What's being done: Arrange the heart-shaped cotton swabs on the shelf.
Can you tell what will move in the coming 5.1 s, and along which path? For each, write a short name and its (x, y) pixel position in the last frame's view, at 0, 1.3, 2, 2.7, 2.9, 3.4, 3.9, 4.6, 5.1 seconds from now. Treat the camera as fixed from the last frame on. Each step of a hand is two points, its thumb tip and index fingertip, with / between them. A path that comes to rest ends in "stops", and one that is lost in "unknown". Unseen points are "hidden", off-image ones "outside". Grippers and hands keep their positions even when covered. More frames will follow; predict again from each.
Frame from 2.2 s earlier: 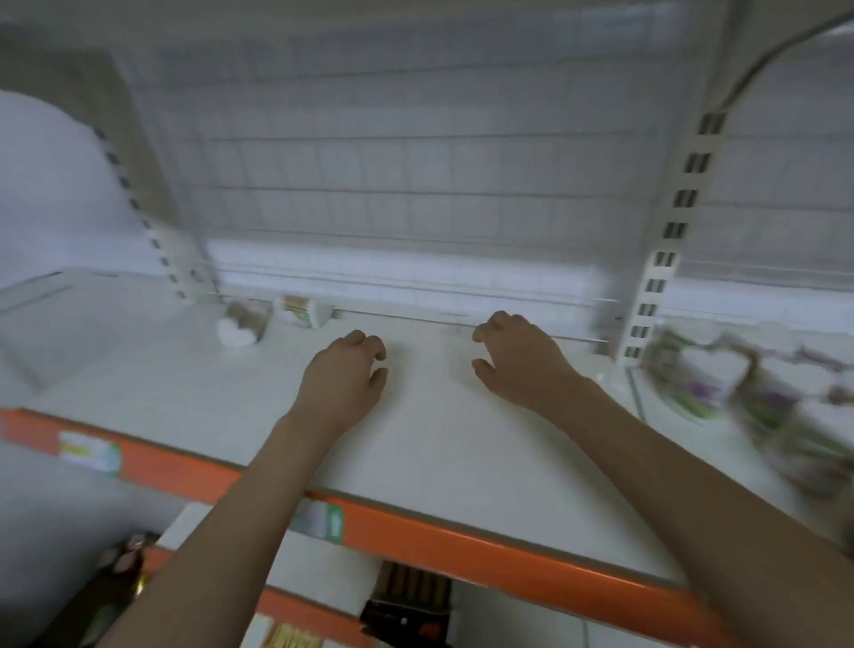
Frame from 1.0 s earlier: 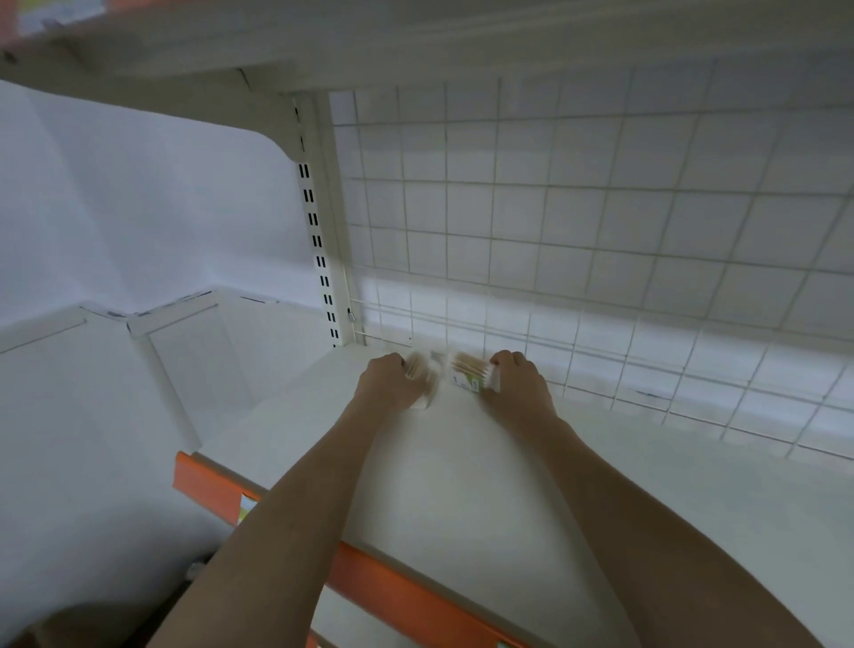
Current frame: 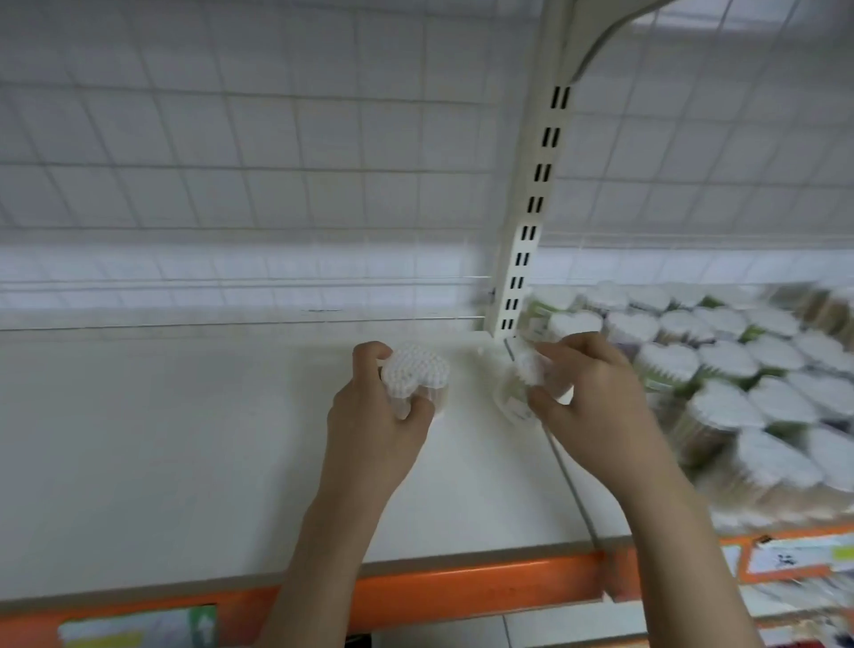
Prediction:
heart-shaped cotton swab box: (415, 379) (611, 415) (637, 418) (629, 420) stops
heart-shaped cotton swab box: (528, 385) (696, 416) (726, 426) (711, 408) stops
left hand: (423, 391)/(394, 353) (629, 421)/(607, 359) (677, 432)/(661, 395) outside outside outside outside outside outside
right hand: (536, 392)/(531, 350) (714, 376)/(694, 346) (762, 420)/(737, 388) outside outside outside outside outside outside

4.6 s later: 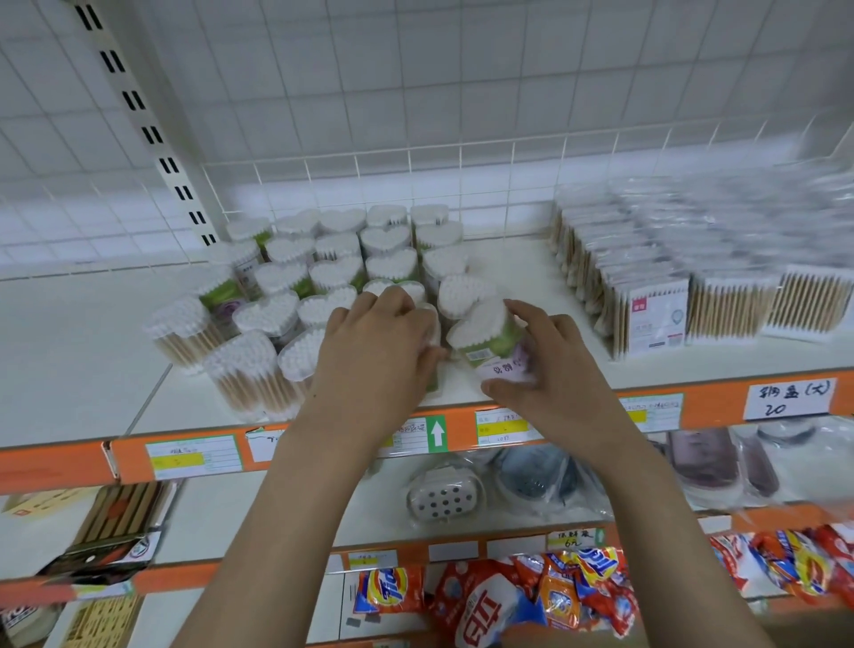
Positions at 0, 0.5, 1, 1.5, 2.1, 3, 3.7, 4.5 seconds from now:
heart-shaped cotton swab box: (490, 342) (492, 350) (484, 358) (480, 353) stops
heart-shaped cotton swab box: (424, 341) (422, 335) (422, 339) (422, 335) (418, 346) (406, 357) stops
heart-shaped cotton swab box: (466, 297) (466, 297) (466, 297) (466, 297) (466, 297) (466, 297) (460, 298) (483, 292)
heart-shaped cotton swab box: (395, 291) (395, 291) (395, 291) (395, 291) (395, 291) (395, 291) (408, 301) (413, 299)
left hand: (442, 337)/(431, 317) (425, 338)/(425, 318) (429, 341)/(430, 317) (427, 342)/(427, 317) (417, 353)/(415, 319) (373, 284)/(386, 271) (410, 282)/(412, 291) (423, 287)/(421, 278)
right hand: (483, 382)/(498, 297) (498, 377)/(491, 305) (475, 365)/(463, 298) (468, 360)/(463, 297) (477, 364)/(467, 310) (470, 282)/(471, 257) (439, 283)/(472, 275) (473, 293)/(450, 262)

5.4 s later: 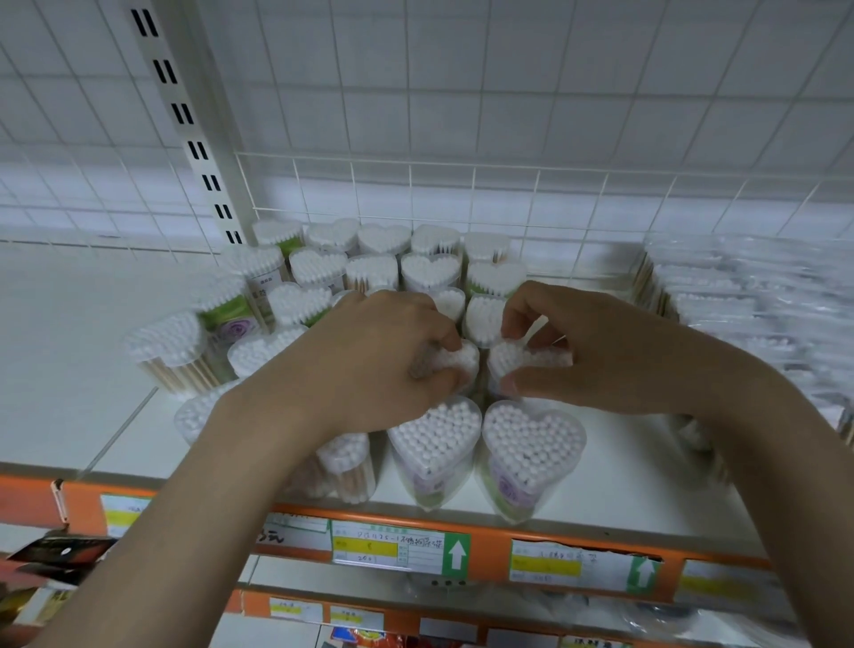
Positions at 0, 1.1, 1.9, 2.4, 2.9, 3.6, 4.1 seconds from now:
heart-shaped cotton swab box: (486, 321) (500, 315) (521, 318) stops
heart-shaped cotton swab box: (448, 305) (446, 305) (439, 307) (458, 260) (449, 255) (456, 254) (472, 297)
left hand: (477, 368)/(471, 341) (456, 316)/(465, 277) (462, 284)/(491, 236) (454, 242)/(471, 212) (431, 281)/(464, 198) (452, 295)/(459, 219) (488, 306)/(500, 251)
right hand: (500, 383)/(500, 340) (484, 317)/(491, 286) (500, 328)/(504, 288) stops

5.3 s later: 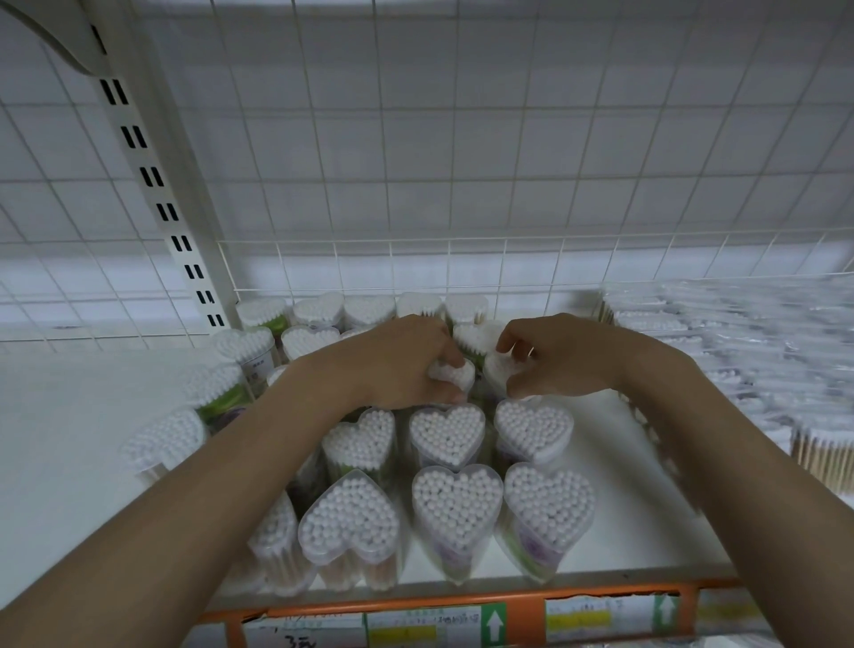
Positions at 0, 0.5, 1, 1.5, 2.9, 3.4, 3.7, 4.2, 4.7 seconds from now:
heart-shaped cotton swab box: (475, 341) (475, 341) (478, 341) (479, 339) (504, 293) (516, 305) (512, 321) (500, 341) (505, 347)
heart-shaped cotton swab box: hidden hidden (423, 343) (435, 344) (440, 346) (440, 347) (442, 346) (442, 347) (448, 351)
left hand: (471, 393)/(467, 360) (468, 378)/(469, 366) (427, 313)/(437, 312) (412, 338)/(442, 329) (417, 349)/(448, 330) (417, 351)/(447, 331) (416, 352)/(447, 330) (416, 353)/(448, 336) (423, 343)/(459, 340)
right hand: (499, 387)/(490, 350) (502, 381)/(488, 355) (480, 328)/(483, 305) (478, 354)/(476, 310) (512, 332)/(509, 292) (506, 337)/(497, 283) (516, 348)/(499, 284) (492, 350)/(475, 327) (480, 345)/(478, 326)

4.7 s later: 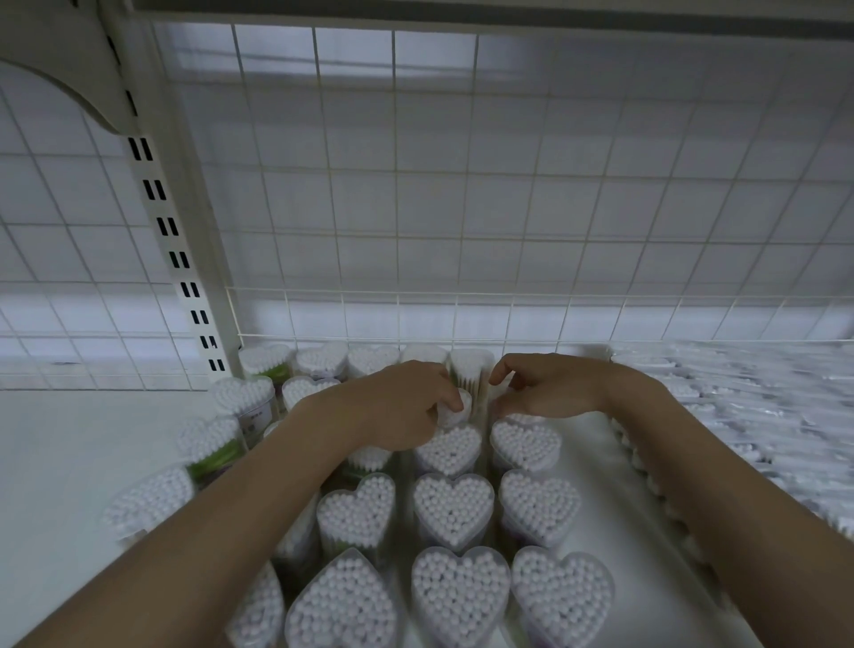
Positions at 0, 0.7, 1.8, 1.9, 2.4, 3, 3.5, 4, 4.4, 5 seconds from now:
heart-shaped cotton swab box: (470, 369) (468, 368) (504, 367) (503, 366) (510, 360) (540, 344) (537, 325) (549, 326) (539, 320) (533, 326)
heart-shaped cotton swab box: (424, 355) (427, 366) (436, 371) (439, 371) (443, 371) (442, 371) (437, 365) (442, 348) (454, 324) (454, 329)
left hand: (428, 401)/(464, 398) (424, 348)/(431, 327) (459, 368)/(433, 344) (470, 357)/(427, 358) (452, 351)/(422, 357) (467, 361)/(438, 348) (456, 383)/(422, 356) (461, 337)/(473, 295) (464, 349)/(454, 295) (468, 335)/(449, 316)
right hand: (486, 405)/(484, 383) (445, 348)/(478, 340) (481, 380)/(483, 355) (482, 381)/(483, 355) (497, 368)/(484, 343) (518, 329)/(504, 307) (532, 297)/(510, 290) (529, 351)/(537, 285) (527, 352)/(545, 278) (522, 347)/(520, 296)

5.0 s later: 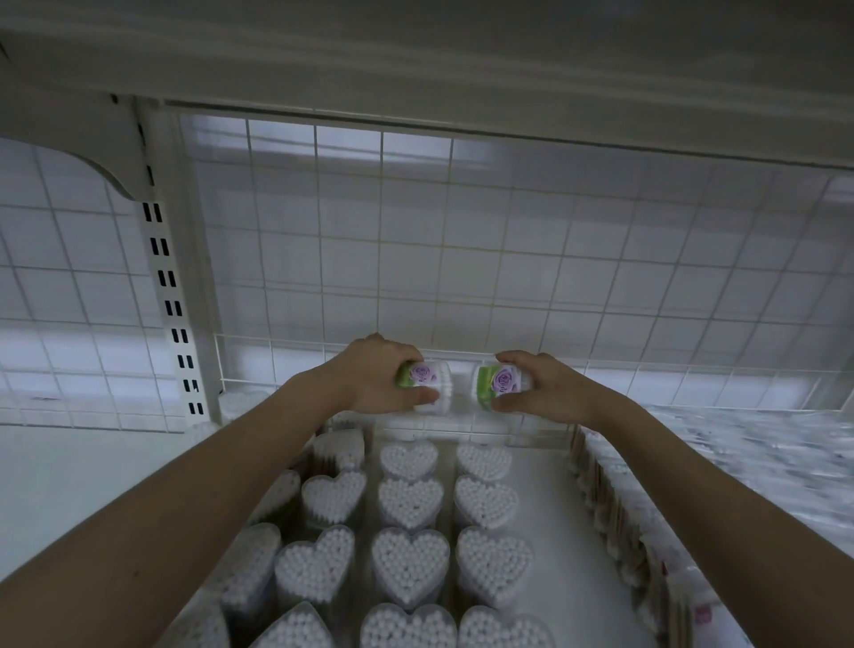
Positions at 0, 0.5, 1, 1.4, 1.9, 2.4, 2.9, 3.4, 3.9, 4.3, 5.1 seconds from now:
heart-shaped cotton swab box: (499, 385) (494, 403) (472, 418) (471, 422) (478, 428) (480, 433) (470, 432) stops
heart-shaped cotton swab box: (426, 385) (423, 403) (423, 412) (419, 418) (420, 419) (414, 425) stops
heart-shaped cotton swab box: hidden hidden hidden hidden hidden hidden outside outside outside (254, 647) (194, 642)
heart-shaped cotton swab box: (294, 629) (294, 629) (294, 629) (294, 629) (294, 629) (294, 629) (294, 629) (294, 629) outside outside outside
left hand: (438, 391)/(422, 371) (436, 411)/(435, 368) (431, 431)/(432, 394) (437, 434)/(414, 402) (439, 433)/(419, 395) (435, 419)/(417, 391) (402, 419)/(402, 397) (194, 599)/(213, 553) outside/(186, 599) outside/(198, 642) outside
right hand: (489, 404)/(491, 355) (494, 422)/(491, 375) (468, 437)/(457, 398) (462, 439)/(458, 407) (453, 431)/(461, 410) (458, 418)/(464, 407) (437, 421)/(436, 398) (297, 597)/(297, 541) outside/(253, 641) outside outside

